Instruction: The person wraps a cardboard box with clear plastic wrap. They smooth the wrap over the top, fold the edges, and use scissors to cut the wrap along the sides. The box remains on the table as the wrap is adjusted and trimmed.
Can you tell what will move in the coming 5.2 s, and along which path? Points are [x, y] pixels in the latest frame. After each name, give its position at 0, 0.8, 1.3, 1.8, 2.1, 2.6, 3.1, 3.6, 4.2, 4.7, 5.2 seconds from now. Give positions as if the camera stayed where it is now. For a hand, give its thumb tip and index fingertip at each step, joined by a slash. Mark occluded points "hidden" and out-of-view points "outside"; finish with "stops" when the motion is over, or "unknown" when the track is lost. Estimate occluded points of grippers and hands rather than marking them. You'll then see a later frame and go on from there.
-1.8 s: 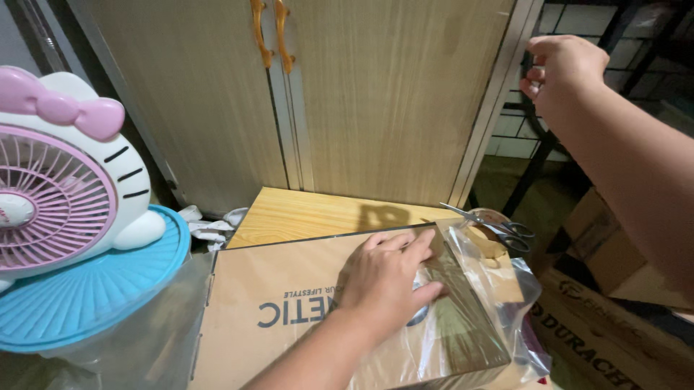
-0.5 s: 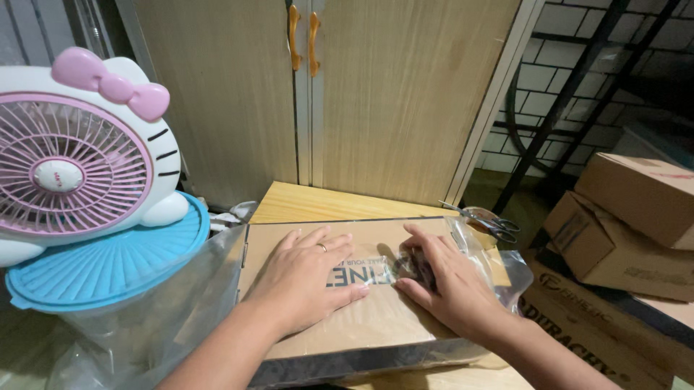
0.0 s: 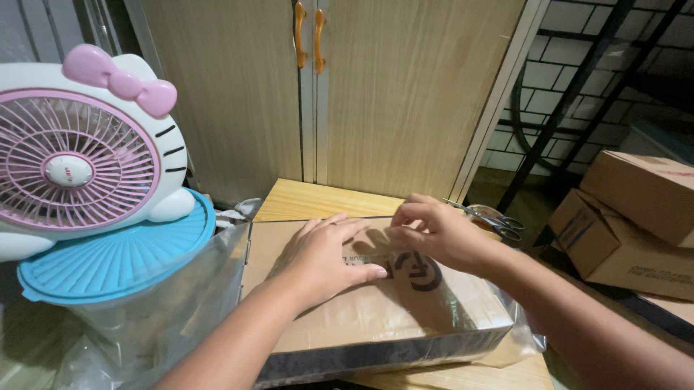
Finetic cardboard box: [369, 292] [370, 290] [369, 290] [371, 290] [369, 290] [366, 288] [345, 284] [345, 284] [351, 298] [333, 297] [355, 306]
clear plastic wrap bag: [418, 298] [413, 295] [411, 296] [403, 297] [395, 298] [394, 296] [384, 280] [362, 285] [370, 299] [350, 295] [373, 311]
left hand: [381, 276]/[366, 227] [377, 277]/[357, 209] [377, 279]/[359, 211] [375, 279]/[358, 212] [381, 279]/[358, 211] [377, 272]/[357, 207] [303, 236]/[283, 202] [275, 263]/[278, 287] [269, 284]/[248, 281] outside/[333, 331] [311, 389]/[316, 307]
right hand: [393, 235]/[397, 234] [386, 248]/[379, 243] [383, 259]/[383, 249] [378, 249]/[377, 240] [375, 244]/[392, 236] [426, 235]/[436, 220] [488, 286]/[481, 310] [431, 284]/[417, 288] [438, 315]/[430, 267] [309, 264]/[295, 223] [301, 260]/[320, 231]

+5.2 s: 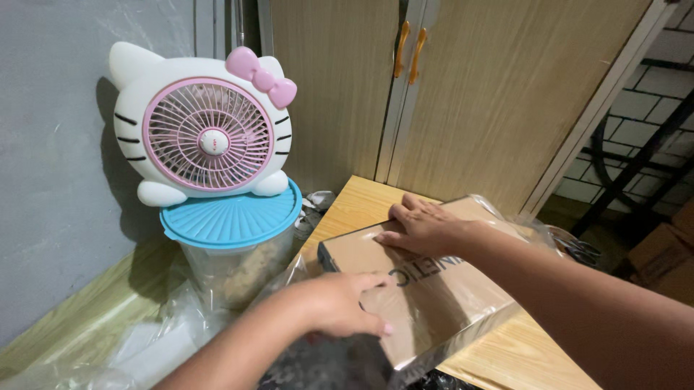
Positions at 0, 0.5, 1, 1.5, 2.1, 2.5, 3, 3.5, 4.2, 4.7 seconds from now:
Finetic cardboard box: [423, 284] [458, 303] [471, 318] [464, 316] [458, 299] [464, 287] [469, 299] [466, 311] [510, 217] [483, 250]
clear plastic wrap bag: [439, 290] [471, 310] [482, 328] [488, 323] [488, 291] [488, 276] [495, 289] [485, 299] [540, 136] [500, 160]
red and black striped cloth: [618, 340] [618, 340] [618, 340] [618, 340] [605, 308] [597, 289] [588, 268] [667, 370] stops
left hand: [388, 336]/[390, 279] [365, 295]/[359, 232] [399, 298]/[368, 279] [454, 252]/[429, 216] [487, 243]/[460, 207] [484, 236]/[459, 199] [480, 248]/[445, 210] [453, 243]/[435, 260] [511, 144]/[449, 67] [462, 115]/[427, 115]
right hand: [378, 240]/[393, 221] [421, 233]/[451, 233] [476, 246]/[497, 263] [552, 277]/[549, 305] [559, 378]/outside [560, 355]/[568, 364] [563, 248]/[565, 255] [517, 248]/[511, 275] [656, 124]/[632, 84] [611, 135]/[619, 102]

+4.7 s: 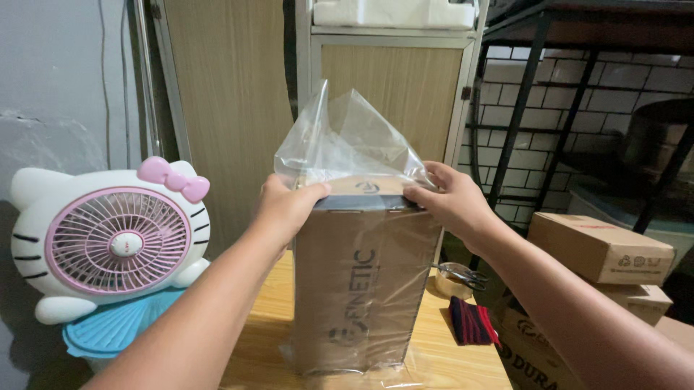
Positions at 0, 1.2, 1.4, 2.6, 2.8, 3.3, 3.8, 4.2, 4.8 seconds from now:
clear plastic wrap bag: [358, 211] [355, 189] [356, 192] [357, 186] [355, 182] [357, 207] [357, 192] [354, 190] [370, 197]
left hand: [325, 188]/[311, 189] [317, 153]/[283, 130] [329, 195]/[300, 161] [305, 73]/[315, 70] [293, 49]/[303, 45] [390, 137]/[365, 108] [368, 111]/[361, 118] [363, 82]/[345, 79] [385, 104]/[375, 116]
right hand: [407, 189]/[417, 168] [404, 188]/[421, 169] [404, 188]/[411, 184] [396, 199]/[404, 178] [401, 197]/[406, 186] [405, 205]/[400, 194] [401, 222]/[399, 205] [397, 214]/[407, 184] [433, 170]/[435, 176]

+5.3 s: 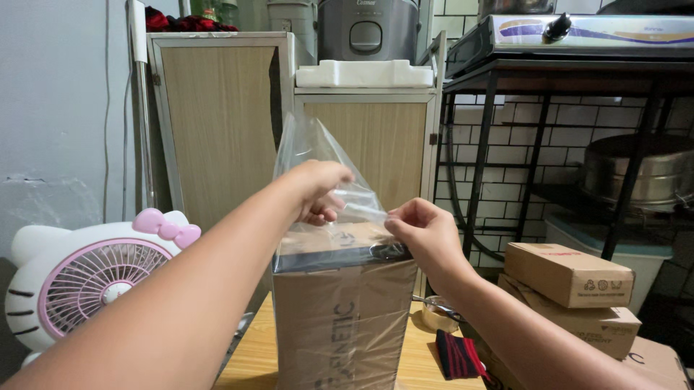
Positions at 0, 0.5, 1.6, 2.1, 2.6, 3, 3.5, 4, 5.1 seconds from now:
Finetic cardboard box: [343, 314] [338, 312] [331, 318] [333, 314] [333, 315] [331, 316] [335, 318] [330, 318] [327, 316]
clear plastic wrap bag: [342, 236] [335, 231] [322, 215] [335, 245] [338, 233] [335, 232] [314, 200] [317, 221] [331, 233]
left hand: [348, 178]/[339, 191] [332, 159]/[328, 145] [382, 248]/[382, 240] [364, 194]/[339, 218] [340, 171]/[342, 177] [332, 170]/[334, 158] [357, 234]/[375, 221] [349, 282]/[335, 233] [314, 207]/[310, 212]
right hand: [389, 223]/[391, 223] [382, 244]/[394, 228] [380, 245]/[388, 236] [381, 250]/[382, 243] [378, 249]/[380, 243] [379, 252]/[381, 245] [387, 263]/[382, 236] [381, 268]/[381, 231] [369, 264]/[370, 227]

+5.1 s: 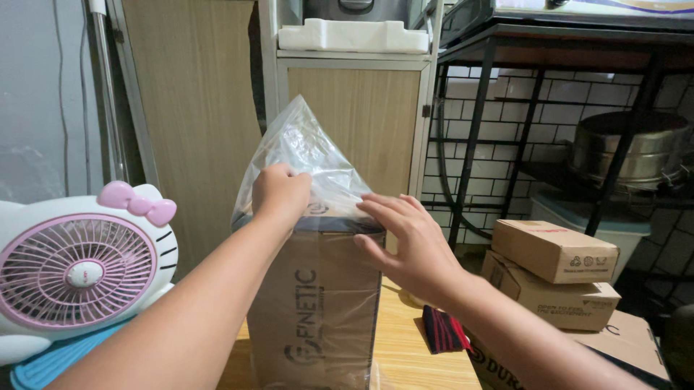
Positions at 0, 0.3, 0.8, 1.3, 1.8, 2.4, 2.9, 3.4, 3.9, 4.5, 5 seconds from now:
Finetic cardboard box: [314, 298] [315, 298] [316, 301] [312, 304] [328, 306] [328, 301] [329, 299] [331, 303] [329, 305] [329, 303] [335, 298]
clear plastic wrap bag: [320, 211] [317, 211] [314, 200] [303, 201] [314, 195] [319, 192] [318, 193] [314, 189] [327, 191] [330, 185] [336, 214]
left hand: [302, 183]/[298, 189] [294, 182]/[297, 181] [271, 144]/[268, 116] [275, 215]/[267, 214] [276, 195]/[280, 191] [266, 121]/[271, 113] [285, 143]/[290, 144] [281, 212]/[263, 201] [287, 166]/[292, 155] [323, 180]/[336, 185] [329, 196]/[341, 195]
right hand: [359, 244]/[361, 205] [332, 263]/[335, 202] [325, 266]/[325, 205] [310, 257]/[312, 213] [297, 274]/[302, 214] [299, 286]/[301, 214] [302, 290]/[299, 215] [302, 290]/[299, 211] [303, 301]/[299, 212] [326, 241]/[318, 206] [348, 178]/[349, 188]

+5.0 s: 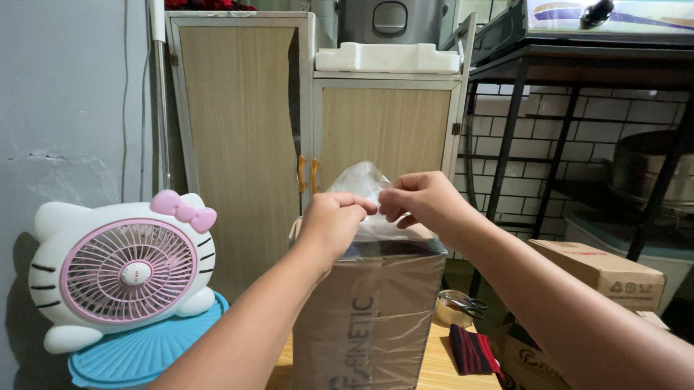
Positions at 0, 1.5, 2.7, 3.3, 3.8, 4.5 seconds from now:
clear plastic wrap bag: [369, 227] [389, 223] [380, 223] [370, 217] [368, 214] [369, 210]
left hand: [362, 210]/[374, 209] [374, 222]/[382, 221] [353, 207]/[343, 209] [339, 184]/[308, 188] [348, 210]/[333, 205] [341, 209]/[334, 206]
right hand: [381, 193]/[382, 202] [407, 147]/[405, 147] [373, 152]/[376, 152] [369, 126]/[367, 130] [348, 130]/[364, 117] [358, 114]/[359, 110]

